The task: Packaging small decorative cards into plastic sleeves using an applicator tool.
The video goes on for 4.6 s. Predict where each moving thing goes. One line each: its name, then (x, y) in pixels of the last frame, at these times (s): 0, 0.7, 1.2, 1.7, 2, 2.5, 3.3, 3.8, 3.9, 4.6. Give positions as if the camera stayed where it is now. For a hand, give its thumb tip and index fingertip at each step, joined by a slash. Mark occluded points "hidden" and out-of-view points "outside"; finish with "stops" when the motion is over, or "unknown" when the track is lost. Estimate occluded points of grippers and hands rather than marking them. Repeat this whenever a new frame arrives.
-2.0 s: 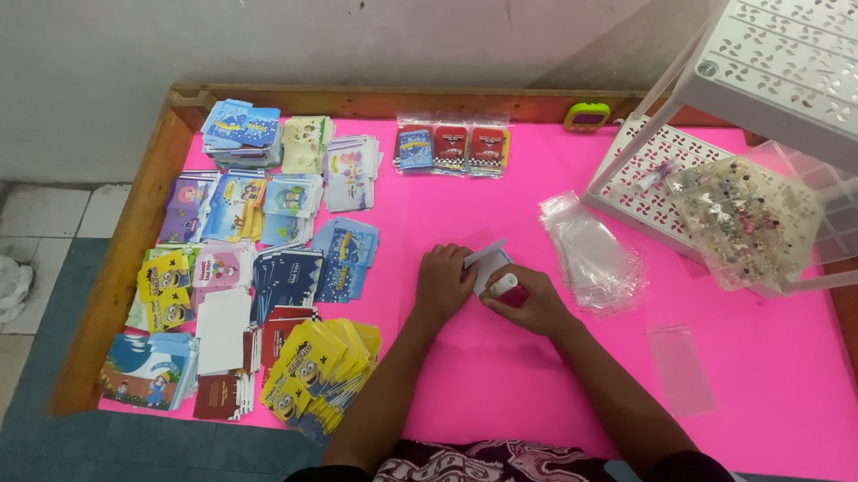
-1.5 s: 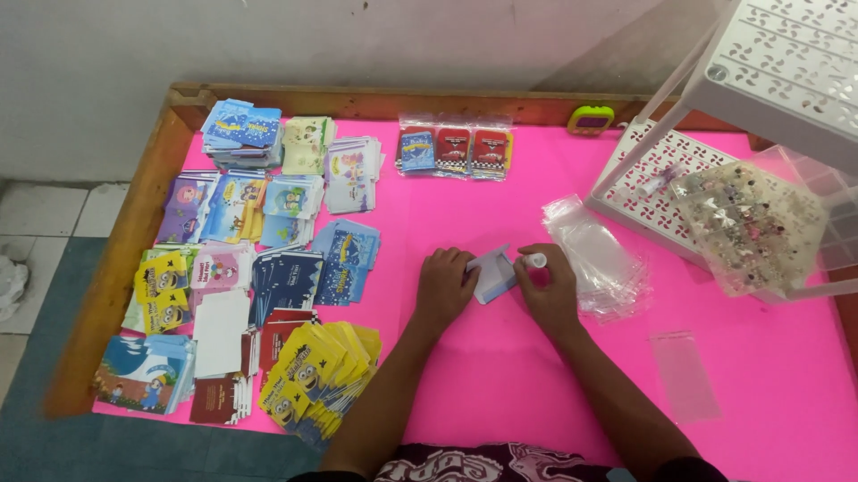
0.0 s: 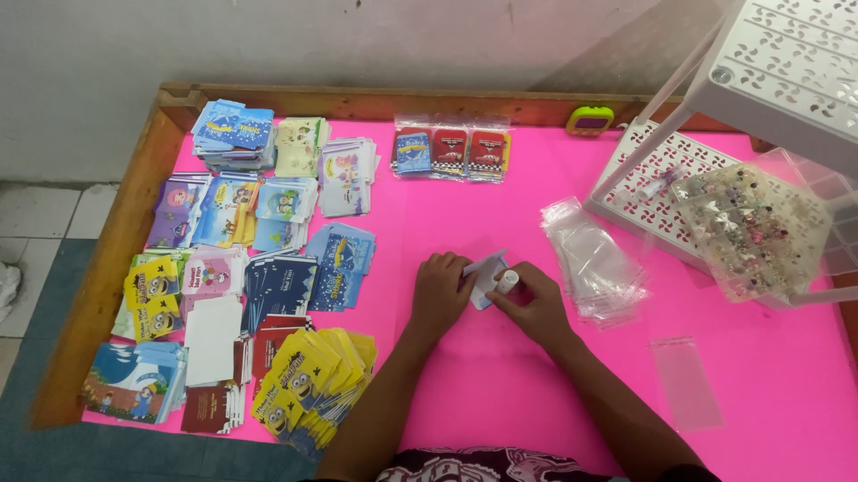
glue applicator with white end: (507, 281) (515, 275) (500, 299) (502, 299) (513, 285) (519, 272) (490, 303) (492, 307) (495, 300) (518, 263)
right hand: (488, 296)/(498, 281) (510, 278)/(508, 251) (485, 310)/(484, 295) (487, 306)/(495, 294) (496, 289)/(507, 281) (509, 272)/(526, 266) (480, 315)/(483, 299) (479, 318)/(494, 302) (481, 311)/(496, 294) (514, 268)/(515, 251)

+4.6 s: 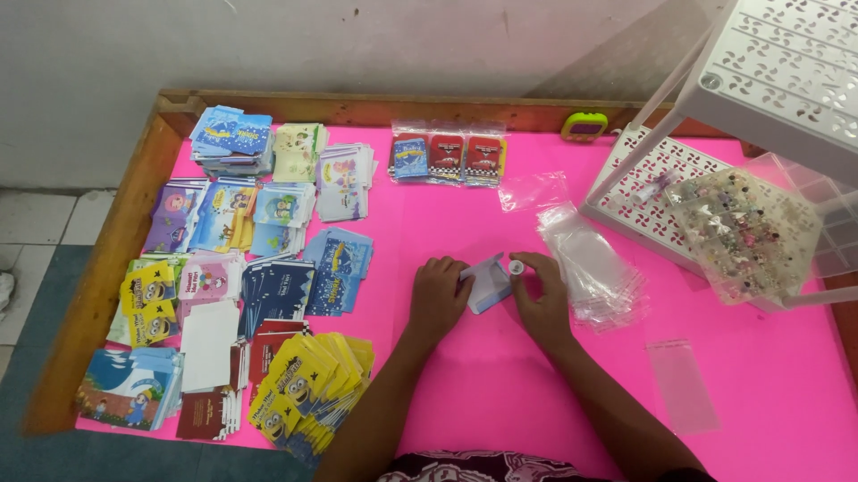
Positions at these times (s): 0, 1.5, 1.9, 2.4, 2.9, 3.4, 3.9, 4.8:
glue applicator with white end: (515, 268) (503, 281) (504, 273) (532, 262) (526, 274) (539, 274) (513, 267) (530, 269)
right hand: (511, 273)/(512, 256) (492, 290)/(505, 276) (501, 277)/(507, 263) (527, 274)/(537, 270) (526, 274)/(527, 269) (527, 274)/(525, 272) (506, 276)/(509, 255) (527, 263)/(521, 288)

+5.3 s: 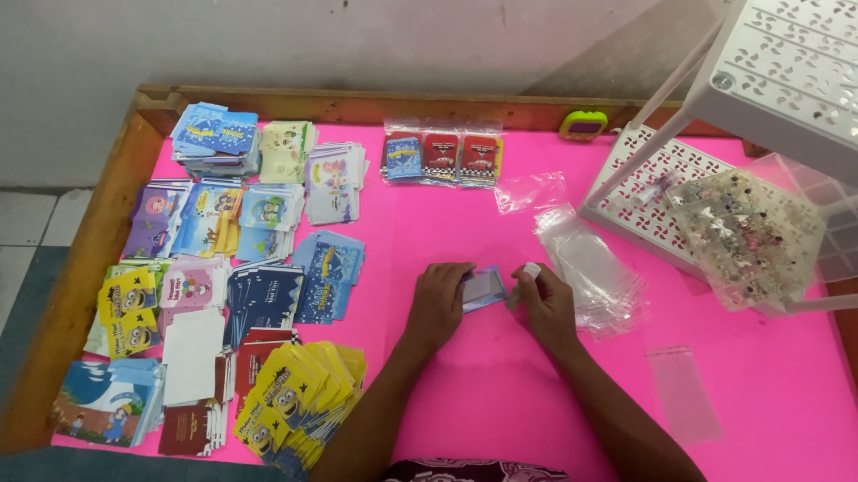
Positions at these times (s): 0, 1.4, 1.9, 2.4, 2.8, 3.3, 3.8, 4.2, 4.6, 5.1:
glue applicator with white end: (524, 281) (526, 282) (510, 276) (507, 272) (512, 271) (525, 280) (509, 271) (506, 269) (515, 274) (519, 274)
right hand: (522, 271)/(509, 279) (519, 275)/(515, 299) (509, 276)/(504, 274) (505, 278)/(504, 260) (511, 274)/(508, 262) (521, 273)/(515, 295) (503, 280)/(506, 263) stops

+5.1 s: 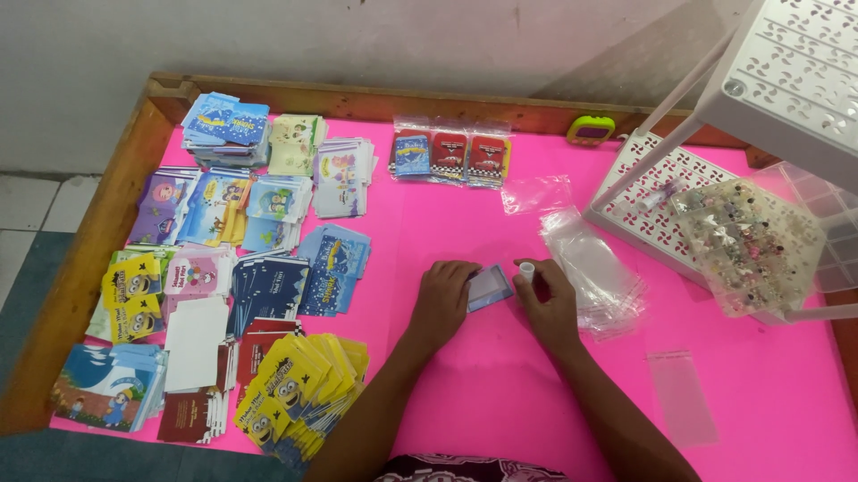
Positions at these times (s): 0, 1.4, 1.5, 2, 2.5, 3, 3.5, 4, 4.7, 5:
glue applicator with white end: (526, 273) (568, 258) (565, 252) (537, 232) (525, 238) stops
left hand: (466, 282)/(480, 269) (485, 300)/(490, 291) (485, 301)/(490, 292) (484, 301)/(488, 292) (480, 300)/(485, 286) (480, 300)/(488, 286) (476, 303)/(471, 277) (476, 303)/(460, 272) (499, 305)/(485, 287) (482, 284)/(482, 287)
right hand: (514, 275)/(516, 263) (549, 265)/(553, 250) (545, 258)/(549, 246) (516, 236)/(530, 213) (511, 247)/(522, 219) (497, 288)/(493, 268) (496, 301)/(493, 272) (496, 301)/(499, 271) (499, 294)/(504, 291) (486, 304)/(492, 294)

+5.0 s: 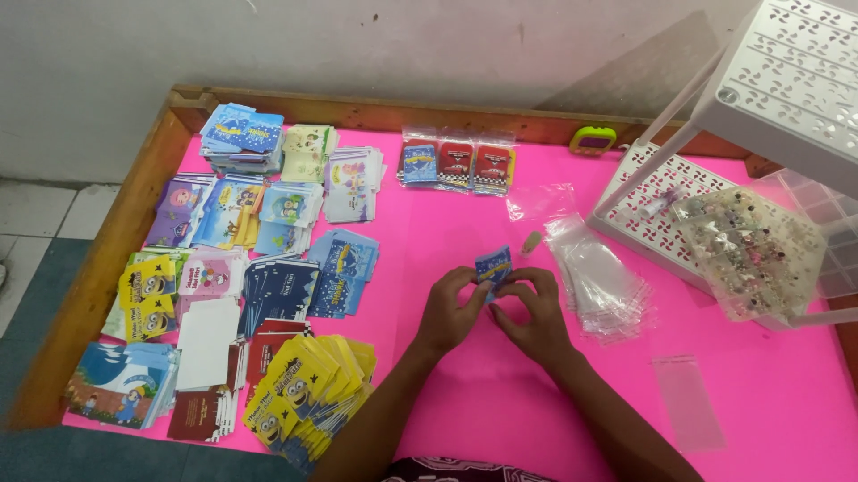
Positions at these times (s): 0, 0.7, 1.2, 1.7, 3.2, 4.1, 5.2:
small blue folded card: (493, 270) (495, 287) (494, 289) (496, 289) (490, 289) (492, 289) (491, 314)
clear plastic sleeve: (540, 202) (540, 202) (540, 202) (540, 202) (537, 194) (505, 260) (490, 273)
left hand: (489, 283)/(488, 287) (482, 276)/(480, 279) (477, 275)/(472, 278) (496, 290)/(489, 290) (489, 290)/(483, 298) (492, 291)/(488, 299) (485, 277)/(474, 251)
right hand: (492, 304)/(498, 294) (504, 289)/(506, 294) (506, 290)/(507, 296) (507, 292)/(509, 295) (563, 186)/(566, 181) (521, 268)/(519, 239) (502, 318)/(503, 312)

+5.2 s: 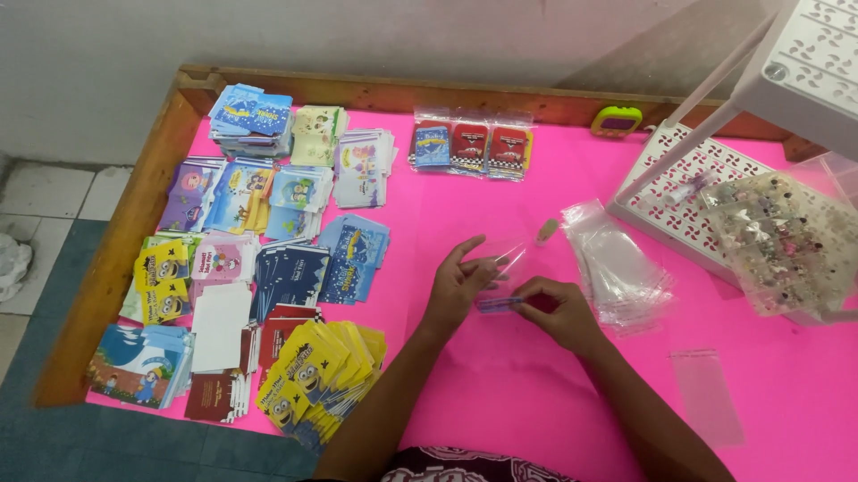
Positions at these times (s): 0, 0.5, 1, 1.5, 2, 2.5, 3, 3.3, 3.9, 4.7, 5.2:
small blue folded card: (499, 304) (496, 306) (544, 278) (544, 264) (519, 276) (512, 302) (511, 291) (513, 284) (511, 275) (526, 206) (470, 142)
clear plastic sleeve: (499, 262) (488, 274) (496, 268) (505, 275) (515, 274) (520, 277) (522, 270) (521, 267) (514, 261) (524, 201) (470, 137)
left hand: (494, 267)/(483, 239) (491, 264)/(456, 226) (507, 277)/(484, 228) (511, 286)/(502, 240) (514, 289)/(508, 242) (517, 294)/(509, 244) (511, 288)/(494, 240) (504, 276)/(502, 269) (498, 270)/(485, 253) (491, 273)/(497, 268) (506, 284)/(505, 283)
right hand: (511, 309)/(512, 302) (508, 313)/(506, 306) (556, 282)/(558, 279) (548, 271)/(558, 272) (520, 291)/(534, 258) (522, 291)/(522, 274) (525, 284)/(535, 271) (533, 279)/(549, 249) (522, 287)/(525, 274) (539, 226)/(541, 212) (485, 148)/(483, 140)

